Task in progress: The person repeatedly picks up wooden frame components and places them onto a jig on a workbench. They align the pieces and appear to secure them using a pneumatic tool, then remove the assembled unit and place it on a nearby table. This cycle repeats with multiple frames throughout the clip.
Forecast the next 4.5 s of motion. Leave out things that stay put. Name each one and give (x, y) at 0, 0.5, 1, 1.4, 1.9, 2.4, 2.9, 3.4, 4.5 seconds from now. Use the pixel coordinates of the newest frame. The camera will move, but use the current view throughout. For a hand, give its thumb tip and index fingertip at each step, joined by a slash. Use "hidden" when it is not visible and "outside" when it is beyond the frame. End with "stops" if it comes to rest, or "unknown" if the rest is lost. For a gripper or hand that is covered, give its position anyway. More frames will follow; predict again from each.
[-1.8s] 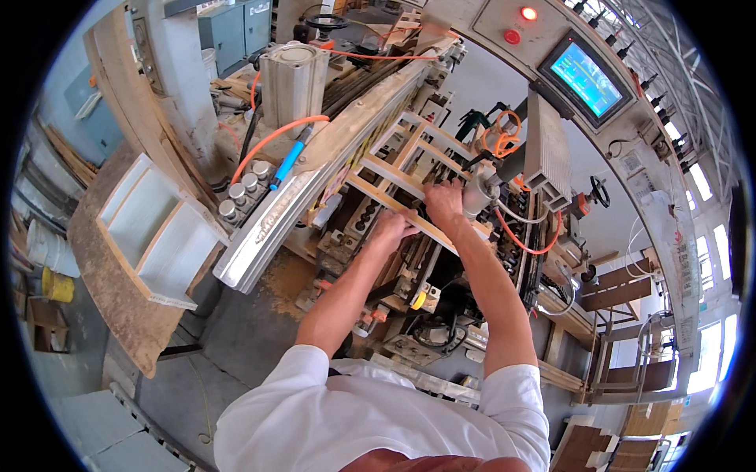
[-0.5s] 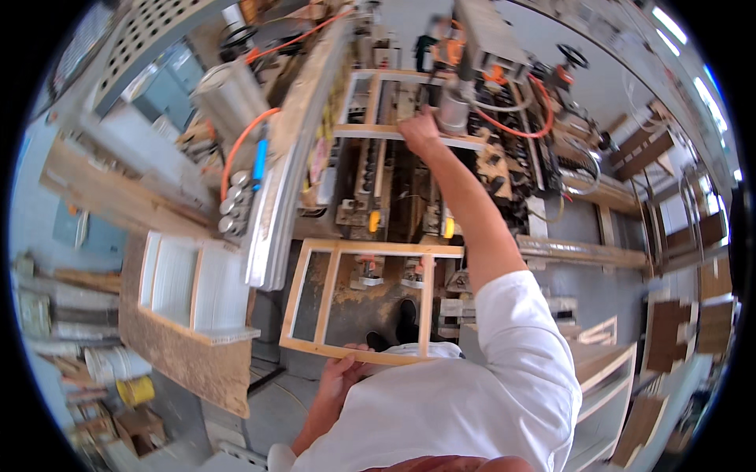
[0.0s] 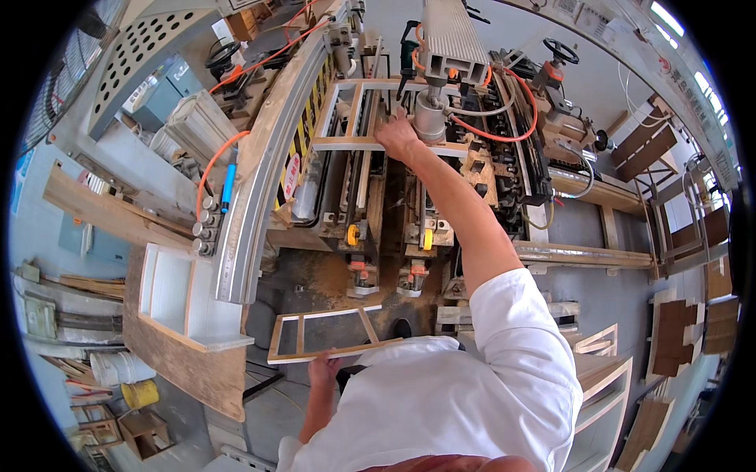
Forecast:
wooden frame with white edges: (331, 333) (330, 338) (260, 353) (187, 337) (190, 278) (180, 293) stops
wooden frame with white edges: (602, 419) (602, 419) (602, 419) (602, 419) (602, 419) (602, 419) (588, 414) (545, 356) (403, 211)
left hand: (327, 351)/(331, 348) (334, 354)/(337, 350) (298, 394)/(293, 386) (172, 388)/(175, 377) (170, 315)/(169, 319) (248, 325)/(244, 311) (404, 377)/(408, 368) (486, 397)/(505, 394) (341, 250)/(355, 237)
right hand: (392, 142)/(389, 137) (396, 145)/(390, 134) (397, 142)/(389, 121) (392, 142)/(386, 116) (339, 267)/(335, 252) (388, 342)/(394, 326) (545, 452)/(563, 450) (497, 422)/(512, 416) (399, 290)/(405, 273)

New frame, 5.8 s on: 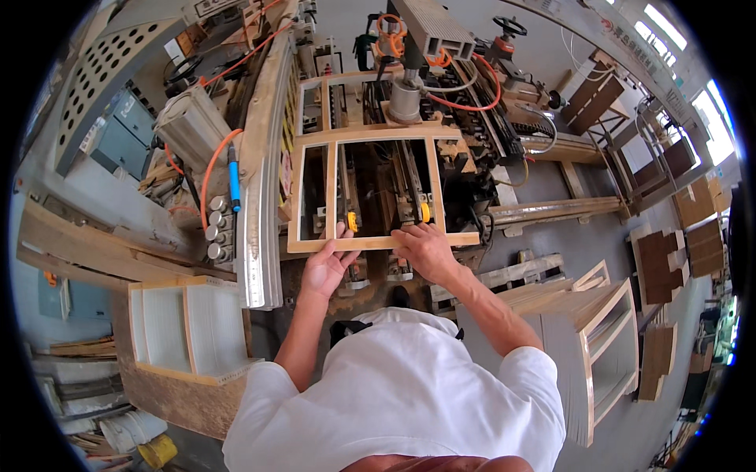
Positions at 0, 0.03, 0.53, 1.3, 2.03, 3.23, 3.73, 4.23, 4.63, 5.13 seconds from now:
wooden frame with white edges: (360, 104) (360, 104) (360, 104) (360, 104) (351, 108) (374, 286) (355, 347) (353, 337) (341, 346) (261, 413)
wooden frame with white edges: (372, 191) (373, 192) (369, 183) (361, 120) (347, 97) (355, 111) stops
left hand: (332, 239)/(338, 222) (333, 239)/(337, 222) (337, 233)/(341, 216) (328, 170)/(336, 163) (330, 139)/(352, 131) (375, 340)/(382, 337) (346, 356)/(349, 355) (353, 343)/(356, 342) (353, 351)/(356, 349) (301, 430)/(296, 424)
right hand: (401, 251)/(397, 233) (401, 250)/(397, 233) (404, 237)/(401, 221) (380, 147)/(376, 144) (368, 134)/(367, 129) (368, 131)/(367, 126) (366, 130)/(364, 130) (364, 129)/(354, 120) (363, 133)/(352, 118) (367, 131)/(354, 108)

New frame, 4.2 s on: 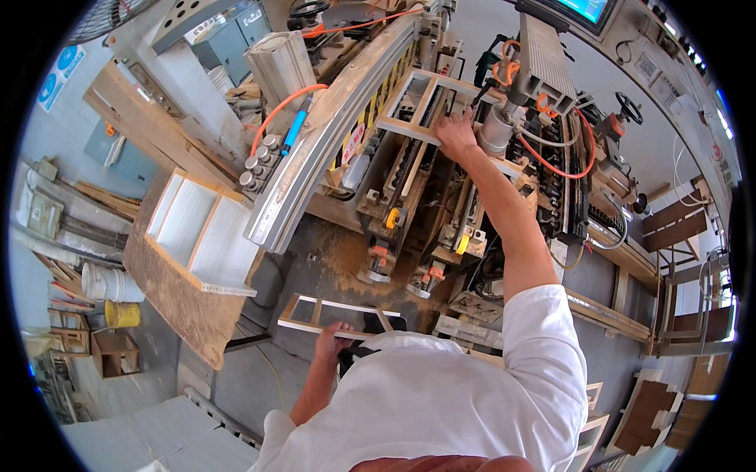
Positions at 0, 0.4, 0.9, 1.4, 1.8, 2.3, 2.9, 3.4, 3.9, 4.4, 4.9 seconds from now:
wooden frame with white edges: (340, 319) (323, 319) (215, 331) (175, 256) (195, 224) stops
wooden frame with white edges: (551, 469) (551, 469) (551, 469) (551, 469) (551, 469) (551, 469) outside (499, 388) (455, 267) (440, 215) (430, 191)
left hand: (339, 323)/(342, 324) (332, 329)/(336, 330) (241, 366)/(241, 359) (145, 283)/(151, 276) (166, 237)/(168, 240) (163, 246)/(157, 248) (416, 389)/(421, 381) (444, 384)/(463, 380) (392, 279)/(412, 275) (389, 234)/(403, 228) (381, 216)/(393, 212)
right hand: (448, 139)/(444, 127) (446, 143)/(442, 124) (451, 142)/(448, 116) (413, 139)/(419, 119) (377, 275)/(384, 263) (403, 354)/(414, 343) outside (449, 432)/(466, 426) (432, 347)/(444, 333) (429, 288)/(440, 272) (423, 261)/(431, 246)

